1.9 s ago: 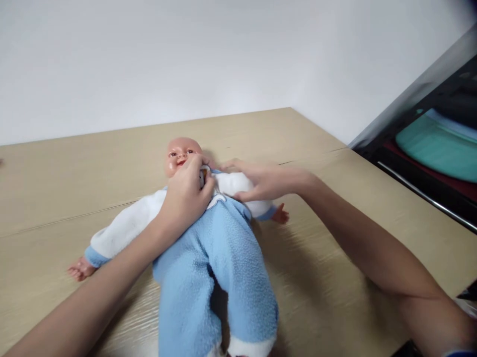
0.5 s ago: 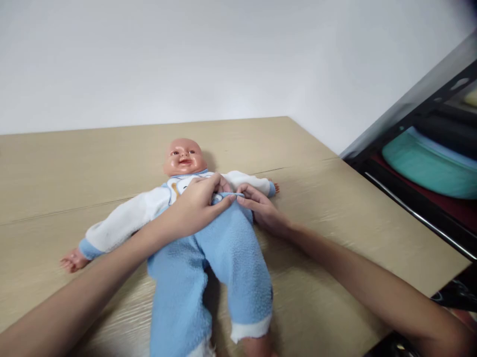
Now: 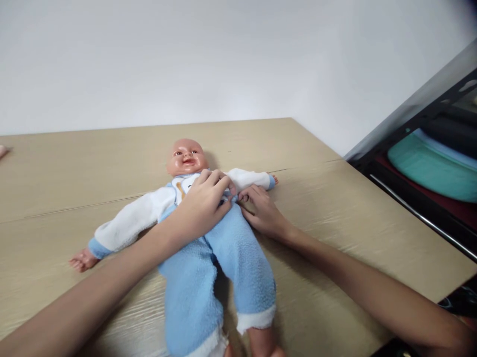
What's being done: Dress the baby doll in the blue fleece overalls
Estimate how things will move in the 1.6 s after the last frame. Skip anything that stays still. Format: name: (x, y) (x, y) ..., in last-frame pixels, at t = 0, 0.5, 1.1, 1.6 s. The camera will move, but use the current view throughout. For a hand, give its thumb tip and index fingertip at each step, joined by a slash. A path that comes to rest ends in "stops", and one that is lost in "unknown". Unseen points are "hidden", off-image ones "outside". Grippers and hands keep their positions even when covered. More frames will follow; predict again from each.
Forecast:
left hand: (229, 195)/(233, 194) (272, 261)/(260, 248) (273, 283)/(255, 250) (254, 196)/(254, 177)
right hand: (241, 205)/(241, 204) (243, 213)/(243, 212) (250, 190)/(262, 196) (266, 180)/(279, 188)

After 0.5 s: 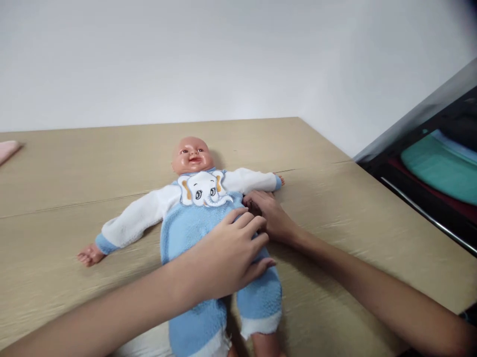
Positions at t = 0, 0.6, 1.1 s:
left hand: (278, 264)/(266, 250) (279, 286)/(260, 251) (260, 197)/(260, 177)
right hand: (248, 213)/(248, 213) (256, 191)/(269, 196) (273, 180)/(285, 189)

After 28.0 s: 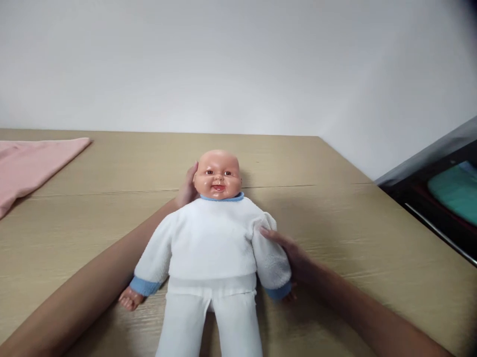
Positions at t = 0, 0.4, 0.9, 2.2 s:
baby doll in white top: (214, 256) (218, 227) stops
left hand: (199, 161)/(220, 163) (204, 152)/(228, 162) (207, 158)/(227, 168) (215, 181)/(211, 159)

